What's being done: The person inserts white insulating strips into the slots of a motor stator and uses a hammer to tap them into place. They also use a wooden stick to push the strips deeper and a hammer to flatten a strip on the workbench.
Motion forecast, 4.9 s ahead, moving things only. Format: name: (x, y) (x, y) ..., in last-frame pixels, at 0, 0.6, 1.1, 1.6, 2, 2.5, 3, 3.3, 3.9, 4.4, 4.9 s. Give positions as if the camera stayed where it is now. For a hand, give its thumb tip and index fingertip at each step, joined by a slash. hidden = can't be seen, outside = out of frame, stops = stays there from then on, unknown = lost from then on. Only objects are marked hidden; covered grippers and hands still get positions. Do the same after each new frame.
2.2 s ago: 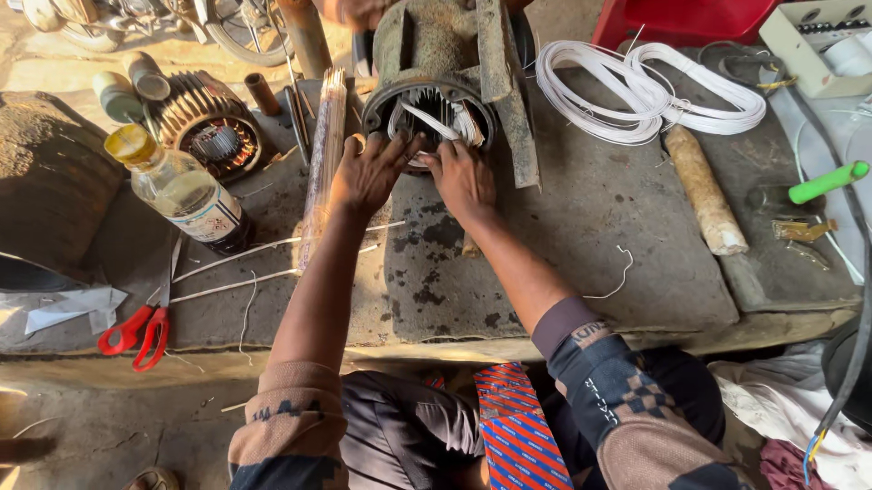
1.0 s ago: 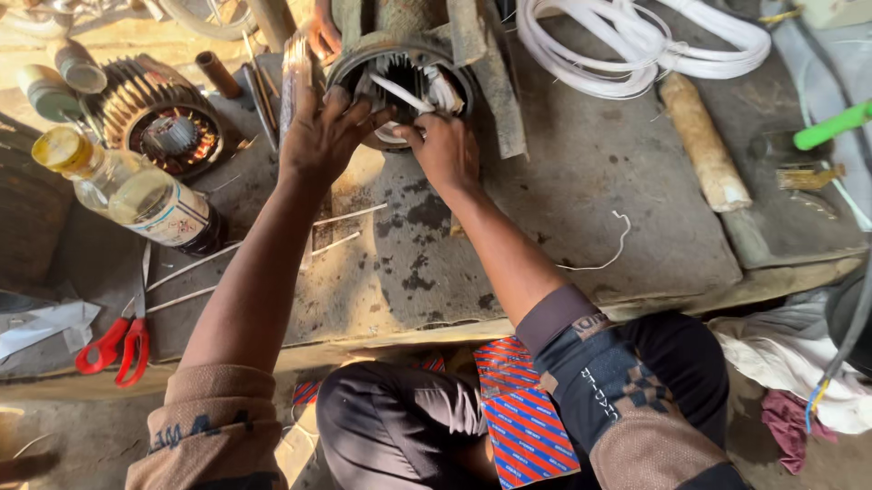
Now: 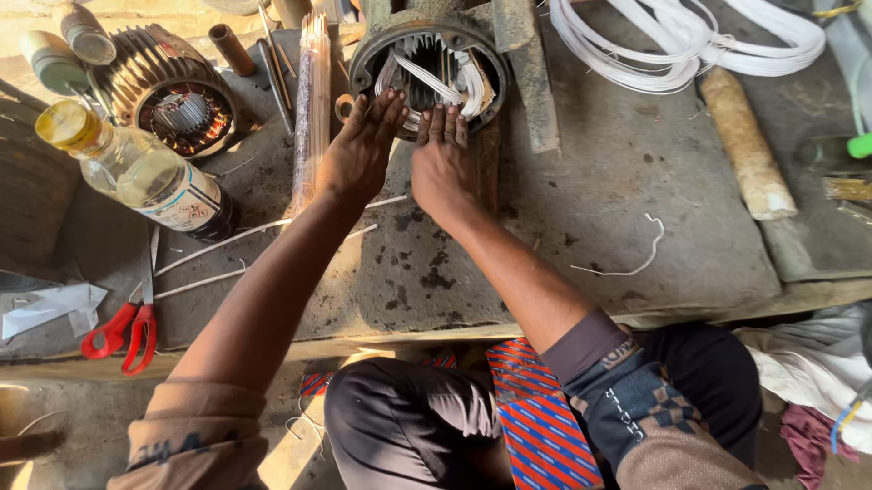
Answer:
left hand: (384, 148)/(403, 107) (380, 141)/(408, 113) (390, 119)/(374, 92) (380, 146)/(383, 98) (394, 162)/(400, 107) (415, 322)/(411, 301) (420, 322)/(420, 309) (371, 221)/(389, 174) (387, 116)/(396, 105) (385, 139)/(374, 110) (377, 123)/(377, 123)
right hand: (431, 166)/(430, 113) (427, 153)/(436, 141) (414, 118)/(411, 111) (438, 154)/(431, 115) (436, 173)/(441, 122) (413, 152)/(447, 92) (401, 167)/(431, 116) (395, 167)/(418, 114) (413, 138)/(435, 146) (410, 133)/(425, 134) (428, 136)/(433, 128)

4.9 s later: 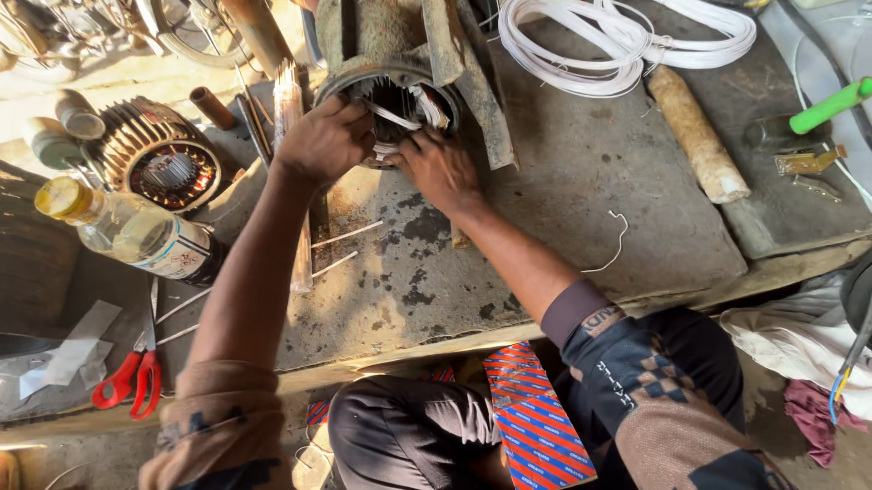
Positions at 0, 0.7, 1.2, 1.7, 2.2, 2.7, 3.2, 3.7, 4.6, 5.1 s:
white wire winding coil: (396, 127) (393, 137) (389, 124) (389, 126) (390, 144) (387, 141) (391, 140) (392, 133) (400, 130) (404, 121)
left hand: (351, 148)/(350, 148) (350, 154)/(359, 145) (376, 138)/(322, 118) (367, 132)/(321, 118) (365, 175)/(322, 141) (386, 175)/(383, 123) (372, 185)/(383, 133) (370, 173)/(384, 135) (365, 160)/(372, 121) (365, 148)/(357, 125)
right hand: (403, 155)/(407, 147) (388, 157)/(411, 157) (408, 191)/(392, 138) (405, 167)/(397, 138) (425, 201)/(414, 161) (392, 196)/(410, 130) (382, 218)/(407, 145) (380, 205)/(403, 142) (393, 161)/(410, 152) (391, 151)/(410, 149)

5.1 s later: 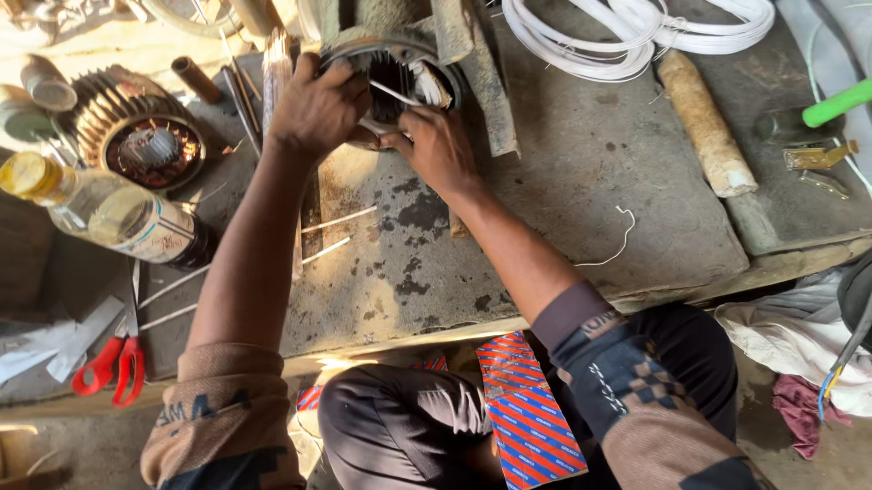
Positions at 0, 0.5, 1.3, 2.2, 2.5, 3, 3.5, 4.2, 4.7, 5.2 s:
white wire winding coil: (396, 105) (399, 116) (387, 96) (381, 124) (394, 116) (390, 138) (398, 126) (392, 119) (400, 116) (390, 120)
left hand: (355, 133)/(346, 108) (370, 139)/(346, 120) (360, 102)/(329, 92) (352, 126)/(323, 98) (366, 152)/(395, 118) (351, 155)/(366, 112) (364, 116)/(356, 114) (375, 104)/(312, 80) (368, 101)/(312, 78) (354, 105)/(311, 85)
right hand: (383, 137)/(403, 135) (393, 132)/(408, 131) (381, 191)/(387, 121) (401, 149)/(404, 118) (407, 167)/(408, 127) (392, 154)/(414, 143) (403, 146)/(415, 138) (363, 196)/(398, 123) (384, 133)/(405, 136) (366, 151)/(382, 101)

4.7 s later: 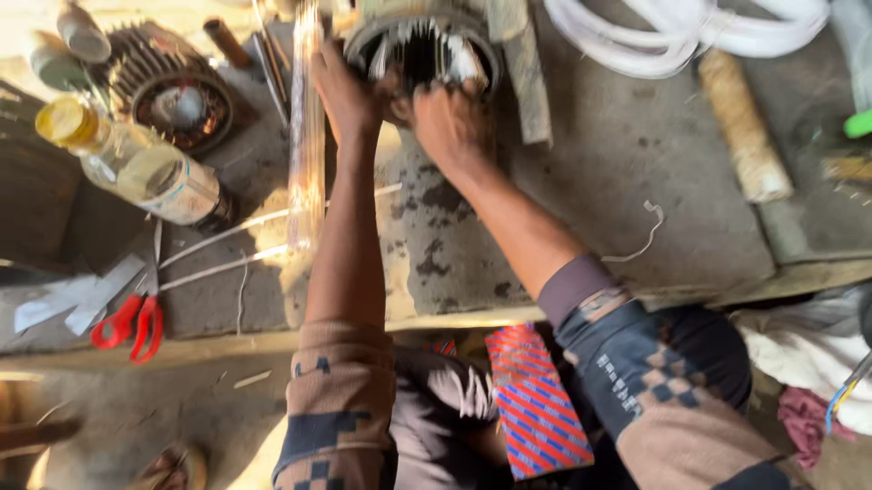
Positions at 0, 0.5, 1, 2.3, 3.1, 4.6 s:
wooden stick with red tip: (486, 177) (486, 177) (486, 177) (543, 208) (602, 344) (407, 277)
white wire winding coil: (425, 84) (417, 89) (423, 81) (419, 108) stops
left hand: (392, 69)/(336, 40) (376, 73)/(334, 49) (383, 71)/(333, 42) (564, 26)/(523, 3) (617, 52)/outside (476, 263)/(461, 263)
right hand: (406, 104)/(427, 108) (386, 121)/(407, 69) (385, 130)/(397, 49) (503, 272)/(532, 265) (570, 447)/(550, 396) (785, 177)/(807, 181)

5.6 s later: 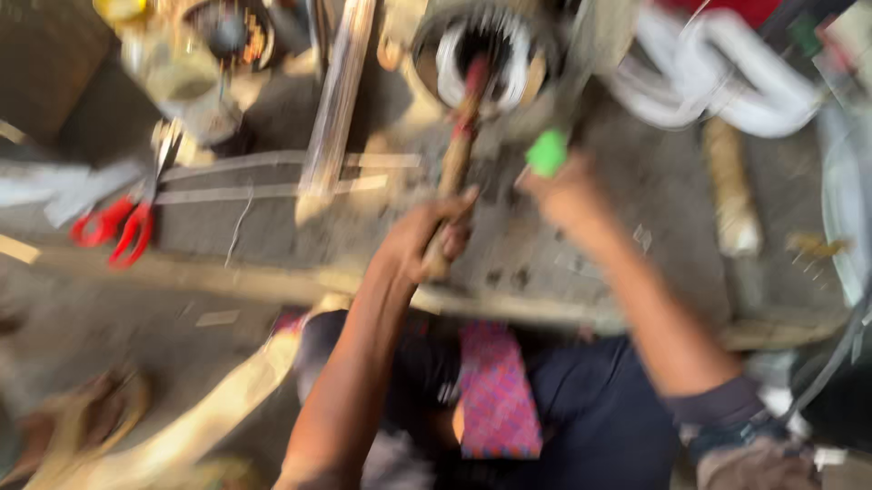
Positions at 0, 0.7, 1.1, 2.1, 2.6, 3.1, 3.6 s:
wooden stick with red tip: (456, 163) (473, 149) (464, 115) (454, 99) (451, 138) (451, 148) (464, 149)
mallet with green handle: (553, 139) (620, 113) (719, 170) (770, 132) (658, 125) (510, 164) (541, 145)
left hand: (470, 193)/(454, 211) (485, 188)/(475, 198) (473, 135)/(464, 148) (450, 104)/(454, 104) (447, 143)/(452, 158) (441, 156)/(453, 154) (463, 175)/(457, 184)
right hand: (524, 178)/(547, 169) (572, 152)/(582, 178) (663, 158)/(641, 176) (652, 155)/(650, 166) (593, 158)/(597, 167) (474, 207)/(480, 207) (499, 190)/(509, 197)

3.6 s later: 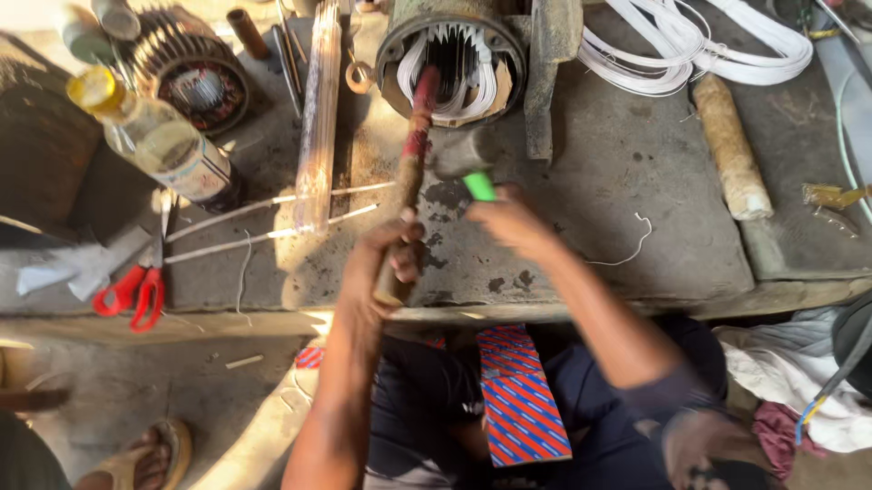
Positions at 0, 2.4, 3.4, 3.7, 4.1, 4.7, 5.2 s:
wooden stick with red tip: (409, 180) (435, 190) (437, 176) (416, 201) (402, 173) (409, 162) (387, 152)
mallet with green handle: (474, 174) hidden outside (451, 117) (710, 83) (472, 147) (641, 185)
left hand: (414, 207)/(411, 216) (476, 239)/(470, 240) (476, 235)/(467, 236) (454, 232)/(454, 233) (422, 195)/(420, 205) (415, 192)/(407, 208) (399, 175)/(389, 193)
right hand: (461, 207)/(474, 210) (402, 39)/outside (411, 95)/(425, 74) (452, 152)/(479, 137) (623, 90)/(642, 104) (466, 172)/(468, 168) (568, 169)/(563, 184)

